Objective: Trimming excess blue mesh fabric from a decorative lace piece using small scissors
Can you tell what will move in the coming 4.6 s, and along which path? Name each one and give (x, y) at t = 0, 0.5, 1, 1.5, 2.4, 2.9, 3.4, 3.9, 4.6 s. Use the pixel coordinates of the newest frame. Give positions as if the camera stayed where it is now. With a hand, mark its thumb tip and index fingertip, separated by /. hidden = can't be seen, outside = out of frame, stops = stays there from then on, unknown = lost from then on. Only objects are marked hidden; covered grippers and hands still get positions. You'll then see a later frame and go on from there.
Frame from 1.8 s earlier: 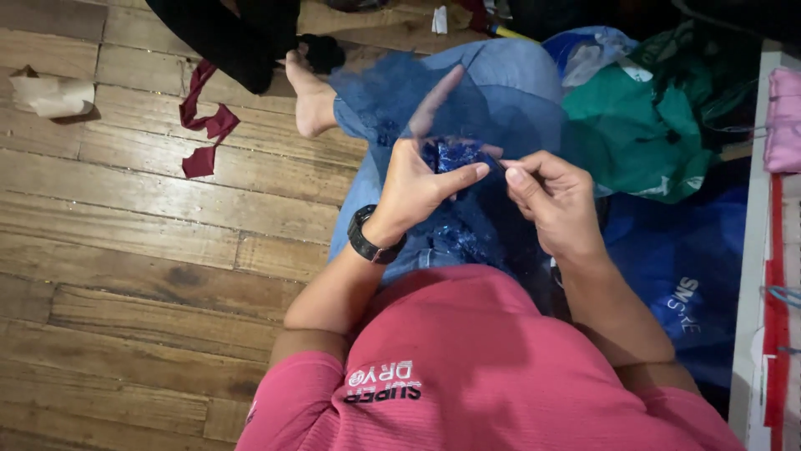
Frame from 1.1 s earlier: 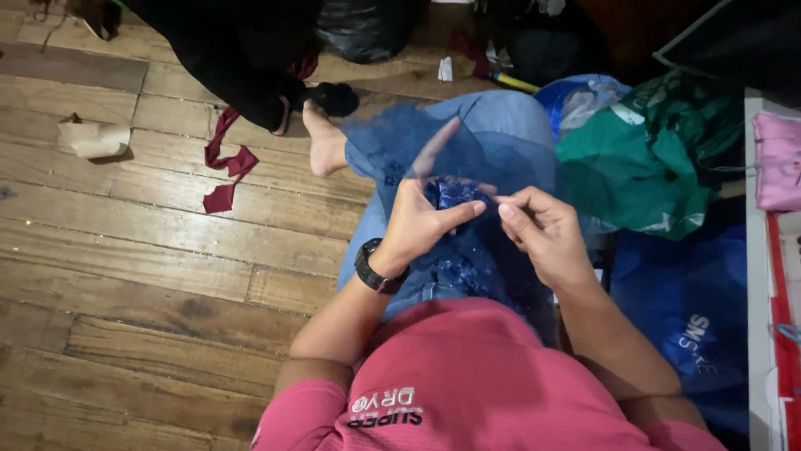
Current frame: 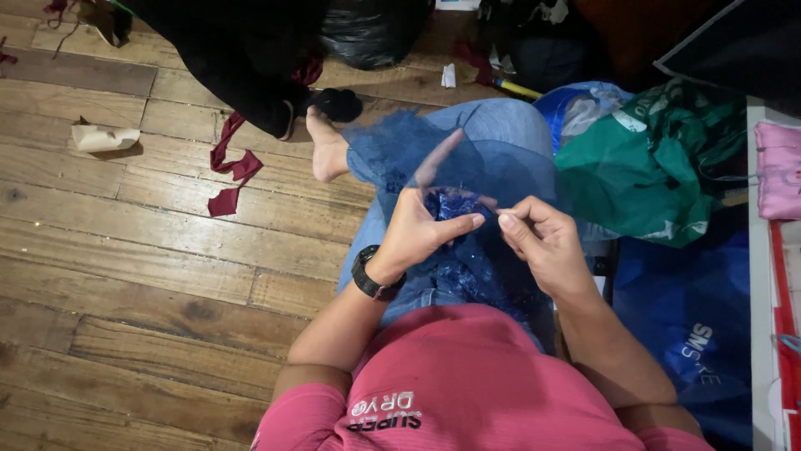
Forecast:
small black thread scissors: (501, 214) (497, 217) (497, 217) (498, 217) (498, 217) (500, 219) (519, 227) (553, 217) (624, 201)
left hand: (480, 221)/(456, 131) (479, 212)/(458, 129) (480, 214)/(457, 128) (479, 209)/(458, 123) (475, 210)/(453, 124) (474, 213)/(450, 127) (468, 209)/(442, 126) (472, 206)/(444, 125) (486, 205)/(450, 133)
right hand: (504, 215)/(502, 224) (497, 219)/(497, 230) (501, 220)/(498, 229) (500, 218)/(498, 229) (499, 221)/(491, 213) (500, 221)/(489, 212) (504, 234)/(507, 209) (545, 217)/(556, 189) (611, 207)/(624, 190)

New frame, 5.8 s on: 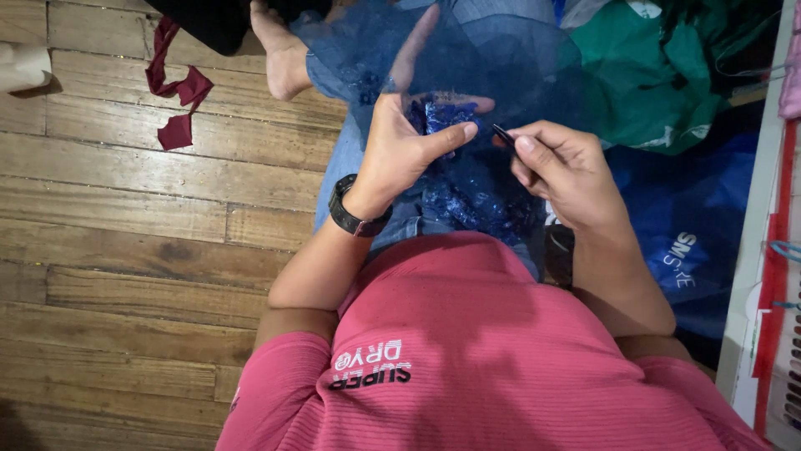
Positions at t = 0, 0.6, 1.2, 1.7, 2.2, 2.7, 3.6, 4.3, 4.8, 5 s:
blue mesh fabric with sequined lace: (451, 115) (448, 117) (449, 121) (450, 124) (449, 124) (444, 119) (466, 128) (490, 140) (495, 116) (498, 112)
small black thread scissors: (506, 137) (504, 143) (491, 132) (488, 131) (488, 131) (491, 129) (532, 134) (543, 146) (542, 138) (542, 133)
left hand: (483, 126)/(430, 17) (480, 126)/(429, 17) (482, 132)/(433, 20) (484, 136)/(435, 23) (487, 137)/(436, 22) (473, 112)/(437, 28) (453, 100)/(462, 65) (511, 128)/(514, 81) (528, 131)/(504, 56) (529, 129)/(500, 58)
right hand: (519, 142)/(503, 137) (517, 146)/(499, 148) (502, 137)/(489, 135) (496, 135)/(491, 145) (496, 136)/(491, 142) (498, 134)/(494, 142) (525, 129)/(522, 122) (538, 148)/(537, 132) (545, 147)/(543, 138) (545, 146)/(545, 137)

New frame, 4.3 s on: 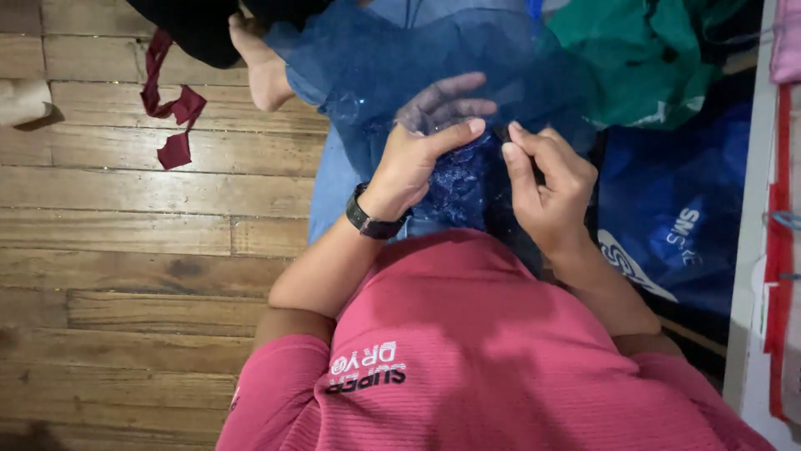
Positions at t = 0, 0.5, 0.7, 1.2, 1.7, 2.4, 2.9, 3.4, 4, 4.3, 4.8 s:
blue mesh fabric with sequined lace: (463, 140) (466, 116) (469, 112) (468, 110) (470, 109) (464, 124) (437, 129) (431, 135) stops
small black thread scissors: (516, 143) (515, 135) (515, 129) (512, 125) (512, 123) (510, 119) (488, 123) (479, 126) (476, 128) (472, 128) (468, 130)
left hand: (482, 127)/(481, 79) (499, 129)/(470, 55) (500, 126)/(467, 56) (499, 128)/(463, 60) (499, 130)/(465, 67) (493, 129)/(441, 45) (468, 134)/(412, 30) (460, 142)/(412, 28) (459, 147)/(409, 30) stops
right hand: (511, 145)/(509, 129) (517, 144)/(516, 134) (518, 143)/(519, 133) (515, 139)/(519, 125) (516, 138)/(516, 132) (519, 120)/(518, 144) (497, 126)/(493, 132) (487, 126)/(486, 136) (481, 130)/(485, 141) (475, 128)/(488, 142) (471, 132)/(487, 139)

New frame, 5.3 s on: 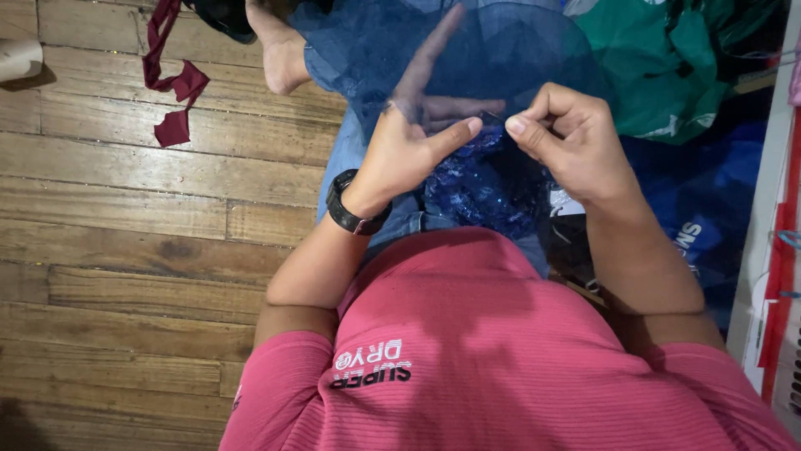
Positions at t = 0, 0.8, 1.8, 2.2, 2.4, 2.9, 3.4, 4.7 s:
blue mesh fabric with sequined lace: (463, 140) (464, 145) (464, 143) (460, 117) (459, 118) (442, 127) (455, 145) (475, 107)
small black thread scissors: (501, 120) (497, 115) (519, 116) (497, 122) (488, 119) (515, 137) (537, 92) (596, 129)
left hand: (487, 121)/(449, 17) (495, 121)/(442, 20) (476, 123)/(433, 5) (482, 125)/outside (483, 125)/(419, 8) (454, 143)/(419, 3) (458, 132)/(451, 34) (458, 117)/(461, 113)
right hand: (508, 121)/(528, 137) (506, 115)/(513, 127) (528, 121)/(524, 122) (512, 124)/(496, 114) (500, 119)/(486, 111) (522, 142)/(506, 129) (532, 89)/(526, 71) (586, 116)/(597, 110)

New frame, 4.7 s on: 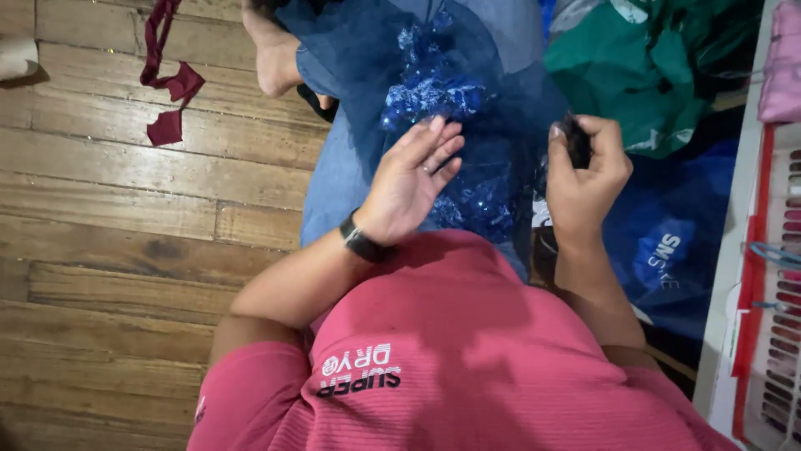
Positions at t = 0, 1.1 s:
blue mesh fabric with sequined lace: (457, 115) (439, 127)
small black thread scissors: (574, 140) (592, 186)
left hand: (439, 124)/(444, 120) (420, 97)/(469, 70)
right hand: (565, 128)/(575, 122) (554, 162)/(595, 128)

